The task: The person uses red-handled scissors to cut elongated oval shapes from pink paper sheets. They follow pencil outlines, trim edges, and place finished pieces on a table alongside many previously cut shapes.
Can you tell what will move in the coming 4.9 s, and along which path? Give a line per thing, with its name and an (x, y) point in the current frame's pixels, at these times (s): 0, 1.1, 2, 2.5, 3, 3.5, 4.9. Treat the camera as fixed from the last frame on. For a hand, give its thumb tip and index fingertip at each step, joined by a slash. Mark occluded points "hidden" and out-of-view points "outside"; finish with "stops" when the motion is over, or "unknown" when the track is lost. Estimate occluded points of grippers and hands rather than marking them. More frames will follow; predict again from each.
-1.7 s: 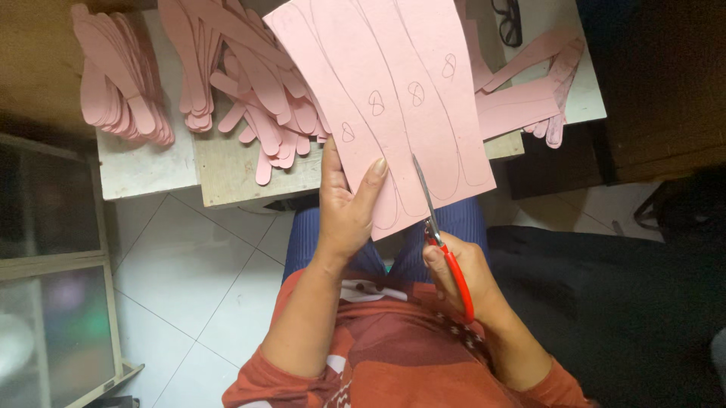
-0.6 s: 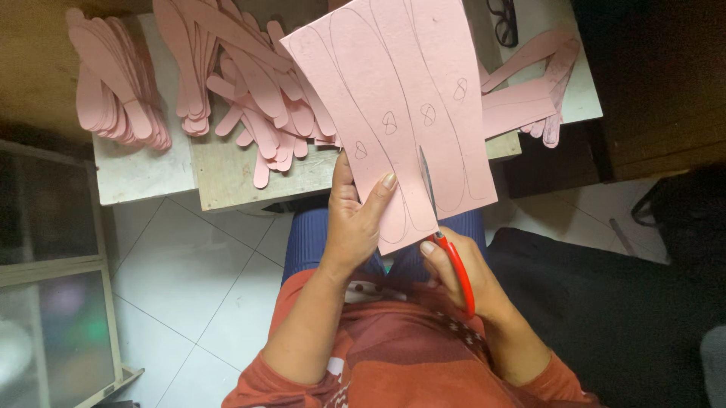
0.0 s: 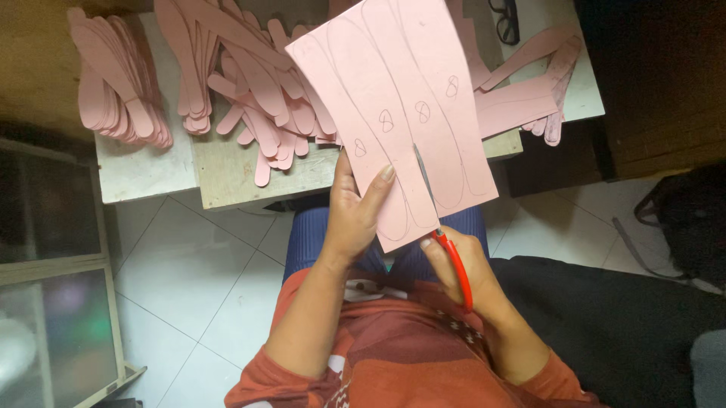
pink paper sheet with pencil outlines: (397, 117) (414, 143) (400, 156) (410, 173) (407, 174) (411, 193) (407, 218)
left hand: (388, 169)/(368, 130) (395, 185)/(390, 155) (388, 165)/(378, 145) (402, 180)/(396, 164) (399, 179)/(393, 160) (399, 175)/(393, 163) (402, 178)/(397, 167)
right hand: (427, 240)/(429, 248) (448, 237)/(427, 267) (442, 242)/(433, 267) (445, 244)/(432, 260) (445, 246)/(438, 274) (446, 245)/(432, 268) (444, 240)/(429, 263)

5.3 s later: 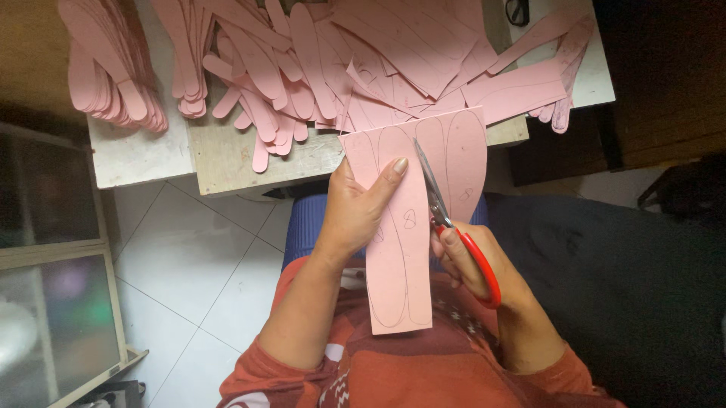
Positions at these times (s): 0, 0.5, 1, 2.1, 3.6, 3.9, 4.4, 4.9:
red-handled scissors: (446, 222) (444, 216) (443, 208) (437, 122) (447, 154) (433, 183) (436, 190) (436, 199)
pink paper sheet with pencil outlines: (406, 207) (400, 220) (395, 225) (367, 155) (299, 120) (309, 130) (308, 134) (307, 112)
left hand: (402, 162)/(395, 148) (411, 173)/(408, 164) (410, 175)/(409, 164) (405, 97)/(404, 85) (377, 130)/(389, 118) (387, 141)/(397, 130) (390, 149)/(400, 135) (381, 147)/(391, 134)
right hand: (447, 228)/(438, 256) (445, 222)/(432, 245) (443, 218)/(434, 239) (438, 124)/(436, 160) (434, 162)/(415, 164) (429, 212)/(405, 192) (438, 216)/(413, 208) (436, 220)/(426, 228)

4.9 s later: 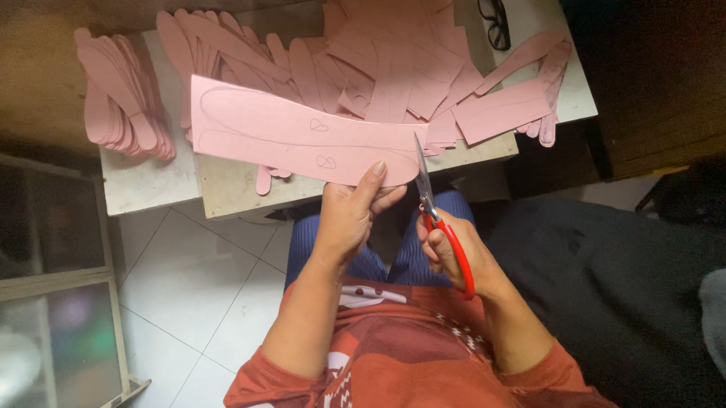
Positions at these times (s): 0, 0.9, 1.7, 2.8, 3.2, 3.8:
pink paper sheet with pencil outlines: (306, 136) (326, 107) (338, 101) (361, 96) (368, 100) (396, 109)
left hand: (377, 165)/(387, 153) (399, 174)/(379, 148) (389, 179)/(380, 149) (389, 168)/(379, 139) (383, 161)/(367, 127) (395, 175)/(380, 129)
right hand: (433, 232)/(424, 241) (433, 240)/(420, 239) (426, 237)/(435, 259) (427, 233)/(436, 257) (429, 232)/(421, 253) (433, 229)/(426, 256)

